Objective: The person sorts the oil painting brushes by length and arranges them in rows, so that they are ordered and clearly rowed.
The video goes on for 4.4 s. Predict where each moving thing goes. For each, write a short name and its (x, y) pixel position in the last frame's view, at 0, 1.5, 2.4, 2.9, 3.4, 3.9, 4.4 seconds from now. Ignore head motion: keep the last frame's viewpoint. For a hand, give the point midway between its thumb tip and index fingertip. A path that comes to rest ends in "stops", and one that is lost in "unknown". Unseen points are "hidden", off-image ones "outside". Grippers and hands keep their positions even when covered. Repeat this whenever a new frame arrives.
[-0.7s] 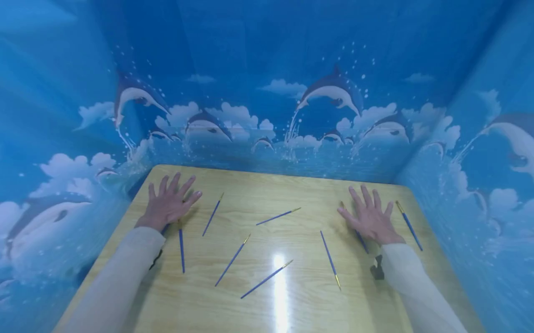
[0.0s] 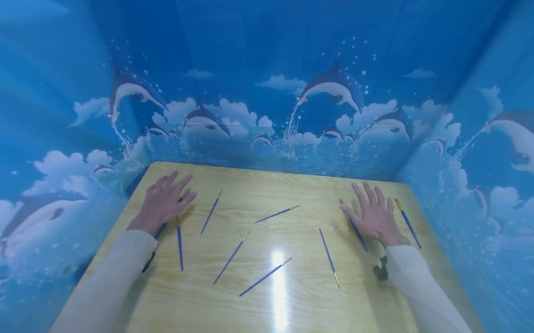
blue flat-tip paintbrush: (355, 227) (355, 227) (352, 222) (350, 220) (349, 211) (335, 211) (320, 208)
left hand: (191, 184) (161, 220) (166, 228) stops
right hand: (348, 195) (351, 217) (351, 223) (350, 221) (349, 213) (333, 206) (318, 204)

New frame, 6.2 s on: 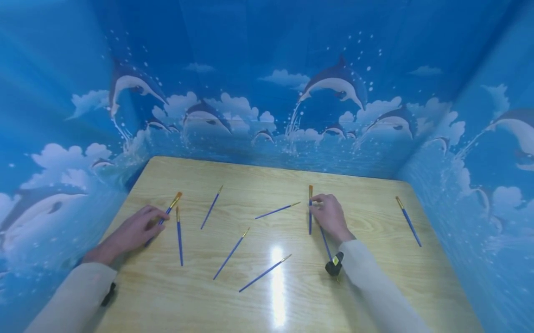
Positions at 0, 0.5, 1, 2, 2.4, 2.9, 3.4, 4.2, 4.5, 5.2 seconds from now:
thin blue paintbrush: (278, 210) (278, 210) (278, 210) (280, 216) (281, 212) (281, 212) (284, 211) (301, 233) (306, 250) (302, 275)
right hand: (311, 203) (301, 203) (286, 205) (275, 213) (279, 211) (279, 213) (281, 208) (297, 224) (302, 241) (297, 268)

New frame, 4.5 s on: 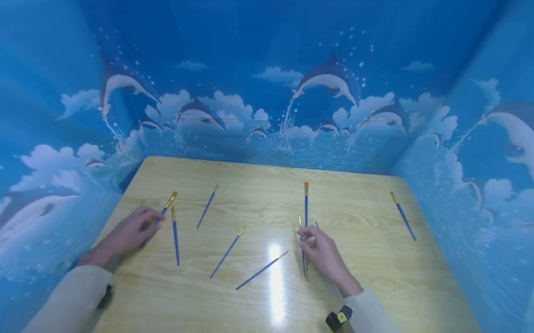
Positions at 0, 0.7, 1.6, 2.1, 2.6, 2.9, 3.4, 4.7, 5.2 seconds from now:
thin blue paintbrush: (302, 247) (298, 272) stops
thin blue paintbrush: (317, 225) (317, 225) (317, 225) (317, 225) (328, 251) (328, 251) (336, 253) (322, 265) (311, 271)
right hand: (297, 238) (293, 265) (298, 260) (321, 249) (322, 247) (324, 249) (334, 255) (317, 260) (306, 266)

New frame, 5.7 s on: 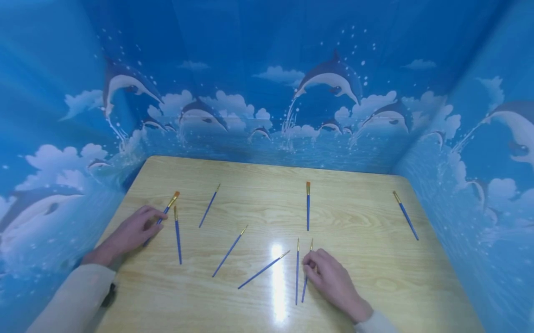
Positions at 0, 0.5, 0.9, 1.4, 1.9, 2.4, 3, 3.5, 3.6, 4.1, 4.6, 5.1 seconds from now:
blue wide flat-tip paintbrush: (162, 218) (162, 218) (162, 218) (162, 218) (163, 216) (165, 213) (162, 213) (167, 202) (172, 202) (211, 200) (248, 194) (278, 197)
left hand: (164, 222) (164, 222) (164, 222) (164, 222) (163, 221) (161, 221) (159, 219) (170, 208) (174, 208) (213, 202) (251, 196) (282, 198)
right hand: (304, 267) (304, 269) (305, 267) (325, 249) (362, 228) (390, 213) (400, 208) (402, 210) stops

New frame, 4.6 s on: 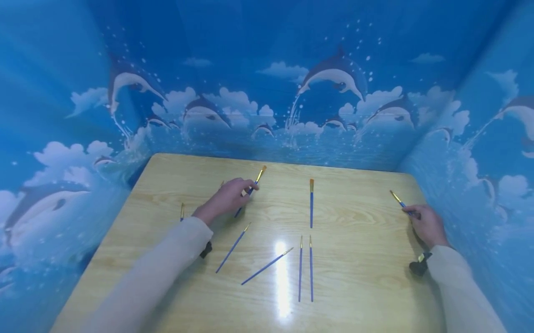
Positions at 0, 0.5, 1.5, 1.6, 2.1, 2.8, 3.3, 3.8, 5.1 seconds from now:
blue wide flat-tip paintbrush: (251, 191) (281, 194) (301, 202) stops
blue paintbrush with gold ferrule: (408, 210) (407, 209) (405, 209) (404, 209) (399, 211) (389, 217) (386, 221) stops
thin blue paintbrush: (234, 247) (234, 247) (234, 247) (234, 247) (234, 247) (234, 247) (234, 245) (232, 241) (234, 236)
left hand: (254, 194) (285, 196) (305, 201) (304, 200) (283, 193) (248, 226) (238, 240) stops
right hand: (408, 213) (408, 212) (406, 213) (406, 213) (402, 216) (392, 223) (389, 227) stops

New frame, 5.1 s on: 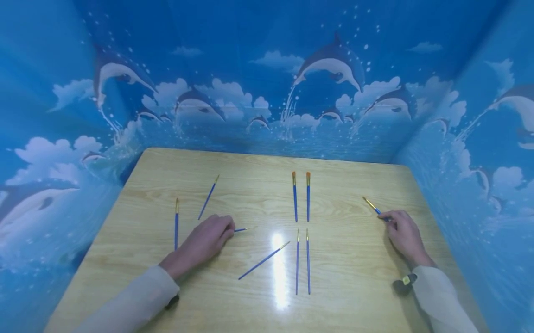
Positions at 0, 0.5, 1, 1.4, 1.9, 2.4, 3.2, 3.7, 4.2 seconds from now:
thin blue paintbrush: (229, 232) (254, 238) (301, 256) (318, 263) stops
left hand: (233, 233) (261, 234) (308, 249) (322, 259) (324, 260) (321, 257) (273, 249) (267, 261) (265, 260)

